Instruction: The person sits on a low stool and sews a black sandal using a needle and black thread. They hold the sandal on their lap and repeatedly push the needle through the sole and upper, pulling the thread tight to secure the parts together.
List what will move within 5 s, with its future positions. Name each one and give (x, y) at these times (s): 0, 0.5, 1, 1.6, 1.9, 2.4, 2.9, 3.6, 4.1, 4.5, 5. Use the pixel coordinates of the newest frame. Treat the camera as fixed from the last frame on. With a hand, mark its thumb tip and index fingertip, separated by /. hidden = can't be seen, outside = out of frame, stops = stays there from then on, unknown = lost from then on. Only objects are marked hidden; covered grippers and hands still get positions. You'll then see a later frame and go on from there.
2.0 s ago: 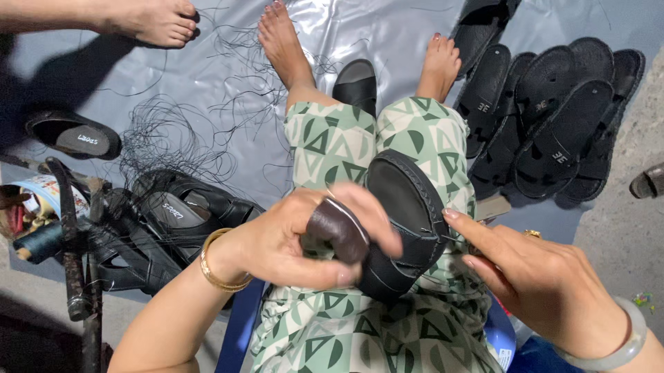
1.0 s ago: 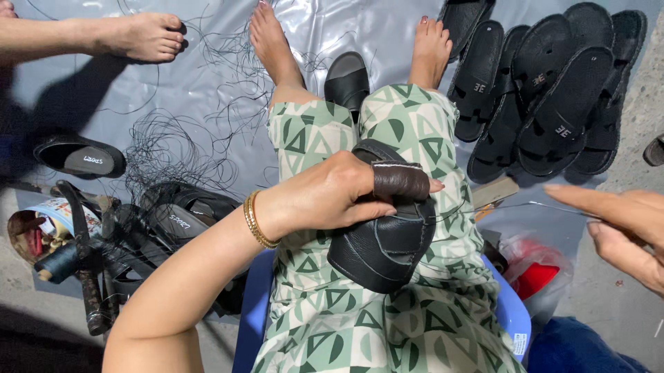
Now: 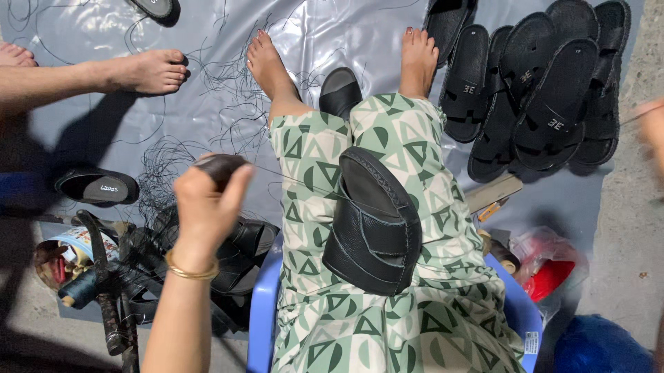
black cross-strap sandal: (373, 224) (373, 224) (373, 224) (373, 224) (373, 224) (380, 239) (393, 252) (392, 224) (392, 217) (395, 218) (399, 225)
wooden-handled sewing awl needle: (638, 116) (505, 187) (537, 188) (456, 215) (433, 210) (402, 204) (450, 277) (460, 258) (450, 245) (457, 244) (455, 249)
black sewing thread: (296, 182) (444, 213) (432, 202) (300, 196) (287, 206) (267, 218) (304, 248) (300, 216) stops
left hand: (251, 165)/(247, 169) (234, 92)/(243, 114) (390, 206)/(385, 148) (239, 203)/(237, 177) (371, 258)/(373, 224) (165, 288)/(176, 264) (254, 288)/(216, 246) (409, 269)/(381, 194) (407, 262)/(378, 188) (410, 261)/(380, 187) (422, 266)/(388, 195)
right hand: (539, 156)/(533, 149) (473, 202)/(478, 214) (487, 192)/(481, 205) (410, 222)/(403, 182) (423, 300)/(427, 298) (377, 220)/(360, 174) (415, 270)/(417, 234) (477, 274)/(429, 245) (474, 266)/(422, 232) (477, 274)/(426, 231) (474, 269)/(429, 217)

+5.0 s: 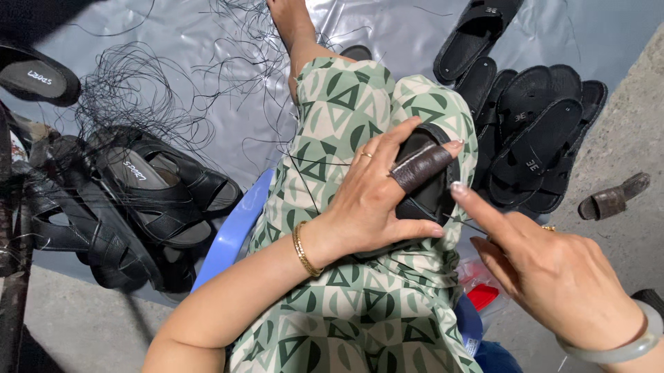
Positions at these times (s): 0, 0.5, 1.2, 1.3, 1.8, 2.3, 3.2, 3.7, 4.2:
black cross-strap sandal: (419, 195) (422, 193) (415, 179) (426, 180) (412, 187) (414, 189) (393, 193) stops
wooden-handled sewing awl needle: (475, 228) (456, 216) (452, 219) (456, 223) (460, 221) (519, 241) (473, 250) (466, 268) hidden
black sewing thread: (306, 163) (306, 163) (314, 158) (322, 162) (320, 161) (457, 219) (445, 209) (412, 231) (447, 217)
left hand: (443, 235)/(449, 147) (447, 226)/(453, 147) (419, 238)/(407, 233) (442, 275)/(437, 272) (417, 217)/(414, 209) (436, 217)/(461, 180) (363, 200)/(378, 183) (418, 311)/(449, 306) (317, 167)/(322, 141)
right hand: (485, 252)/(462, 189) (460, 236)/(451, 190) (464, 241)/(452, 190) (461, 239)/(456, 192) (453, 230)/(458, 191) (532, 266)/(499, 204) (476, 207)/(471, 224) (453, 266)/(418, 234) unknown

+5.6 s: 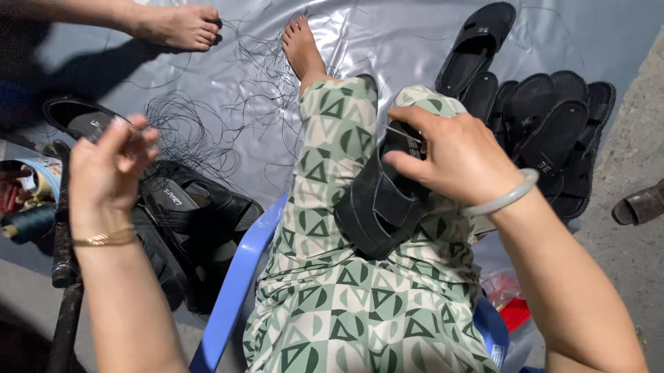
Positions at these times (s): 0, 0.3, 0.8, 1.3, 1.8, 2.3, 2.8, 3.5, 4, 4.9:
black cross-strap sandal: (384, 193) (395, 205) (384, 204) (391, 185) (399, 183) (405, 181) (430, 183) (429, 181) (421, 178) (405, 176)
wooden-handled sewing awl needle: (420, 148) (459, 187) (453, 205) (449, 220) (459, 220) (452, 225) (461, 216) (463, 214) (449, 212) (442, 212)
black sewing thread: (270, 168) (256, 175) (311, 211) (296, 196) (296, 196) (296, 196) (296, 196) (296, 196) (296, 196) (318, 190)
left hand: (127, 120)/(136, 121) (125, 138)/(138, 142) (270, 186)/(240, 128) (412, 227)/(395, 129) (419, 226)/(403, 128) (425, 229)/(405, 131) (440, 228)/(428, 173) (439, 223)/(423, 191) (438, 222)/(420, 133) (402, 245)/(406, 239)
right hand: (392, 155)/(394, 107) (431, 174)/(426, 139) (422, 198)/(425, 153) (463, 241)/(431, 204) (477, 251)/(435, 203) (466, 233)/(438, 205) (478, 235)/(455, 209) (471, 231)/(455, 207) (457, 225)/(448, 207) (447, 228)/(438, 188)

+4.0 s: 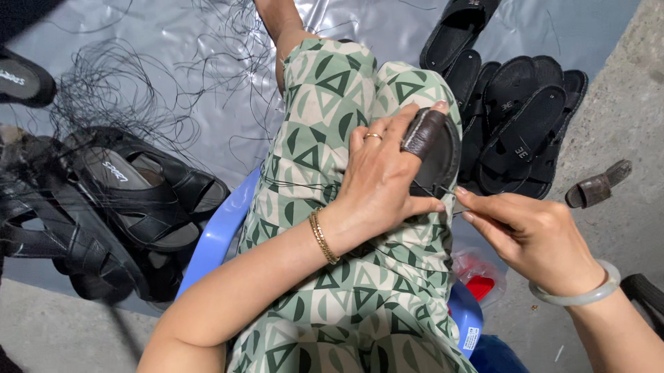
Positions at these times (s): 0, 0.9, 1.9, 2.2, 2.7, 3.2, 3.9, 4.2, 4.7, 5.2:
black cross-strap sandal: (427, 164) (434, 165) (417, 172) (397, 170) (397, 170) (397, 170) (397, 170) (397, 170) (410, 203) (406, 219)
wooden-handled sewing awl needle: (461, 205) (457, 206) (599, 244) (556, 241) (473, 236) (503, 219) (557, 189) (569, 116) (486, 189) (461, 201)
black sewing thread: (297, 186) (321, 180) (490, 208) (453, 230) (414, 220) (446, 201) (451, 186) (353, 178) (321, 213) (279, 221)
left hand: (442, 214)/(435, 110) (432, 254)/(435, 246) (428, 195)/(453, 161) (368, 145)/(377, 128) (401, 233)/(394, 234) (363, 197)/(346, 181) (338, 5)/outside (324, 154)/(336, 142) (272, 177)/(252, 141) (194, 211)/(182, 184)
right hand: (468, 220)/(460, 199) (459, 223)/(456, 178) (582, 258)/(551, 208) (519, 270)/(489, 268) (461, 240)/(426, 217) (292, 35)/outside (522, 183)/(524, 212) (511, 91)/(508, 76) (458, 171)/(461, 128) (433, 201)/(437, 154)

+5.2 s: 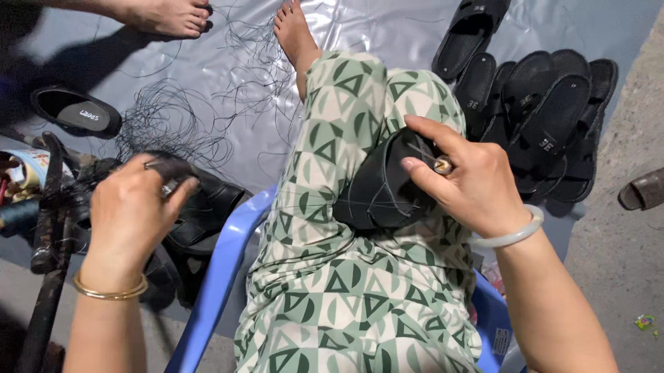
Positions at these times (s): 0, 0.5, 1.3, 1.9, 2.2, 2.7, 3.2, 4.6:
black cross-strap sandal: (388, 184) (395, 158) (400, 157) (414, 154) (412, 154) (384, 151) (396, 158) (394, 159)
wooden-handled sewing awl needle: (440, 164) (457, 203) (456, 202) (450, 192) (448, 191) (429, 200) (425, 202) (499, 214)
black sewing thread: (285, 207) (288, 179) (288, 179) (288, 179) (288, 179) (288, 181) (295, 181) (447, 196)
left hand: (206, 188)/(197, 164) (417, 212)/(397, 105) (420, 208)/(395, 124) (430, 212)/(413, 126) (430, 210)/(410, 116) (362, 189)/(355, 201) (392, 179)/(395, 149) (406, 181)/(425, 145)
right hand: (412, 166)/(413, 122) (468, 227)/(435, 188) (471, 230)/(439, 178) (467, 205)/(445, 168) (459, 204)/(442, 164) (439, 206)/(413, 170) (436, 218)/(421, 172) (496, 232)/(467, 171)

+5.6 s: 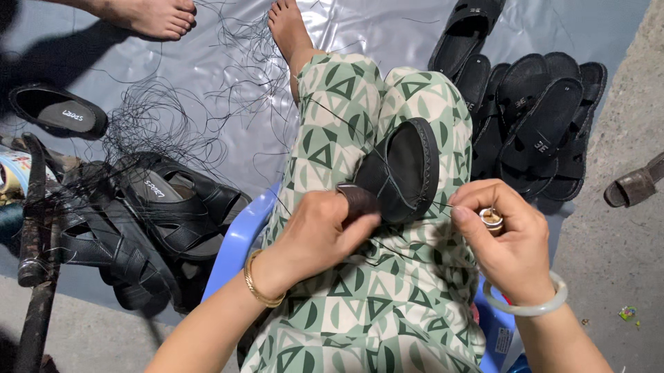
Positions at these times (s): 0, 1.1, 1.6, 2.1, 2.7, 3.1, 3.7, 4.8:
black cross-strap sandal: (396, 174) (396, 174) (396, 174) (396, 174) (403, 172) (411, 170) (416, 169) (410, 171)
wooden-handled sewing awl needle: (490, 219) (501, 225) (544, 218) (506, 213) (472, 208) (481, 211) hidden (450, 205)
black sewing thread: (441, 204) (448, 212) (453, 212) (313, 176) (295, 177) (295, 177) (295, 177) (326, 168)
left hand: (375, 219)/(351, 226) (353, 128)/(365, 132) (365, 117)/(376, 100) (191, 126)/(184, 119) (419, 220)/(405, 117) (426, 217)/(412, 121) (426, 216)/(414, 126) (413, 209)/(416, 169)
right hand: (458, 211)/(459, 219) (466, 220)/(465, 227) (527, 202)/(518, 222) (495, 238)/(470, 185) (480, 237)/(444, 192) (501, 234)/(449, 190) (466, 216)/(437, 176) (452, 214)/(443, 179)

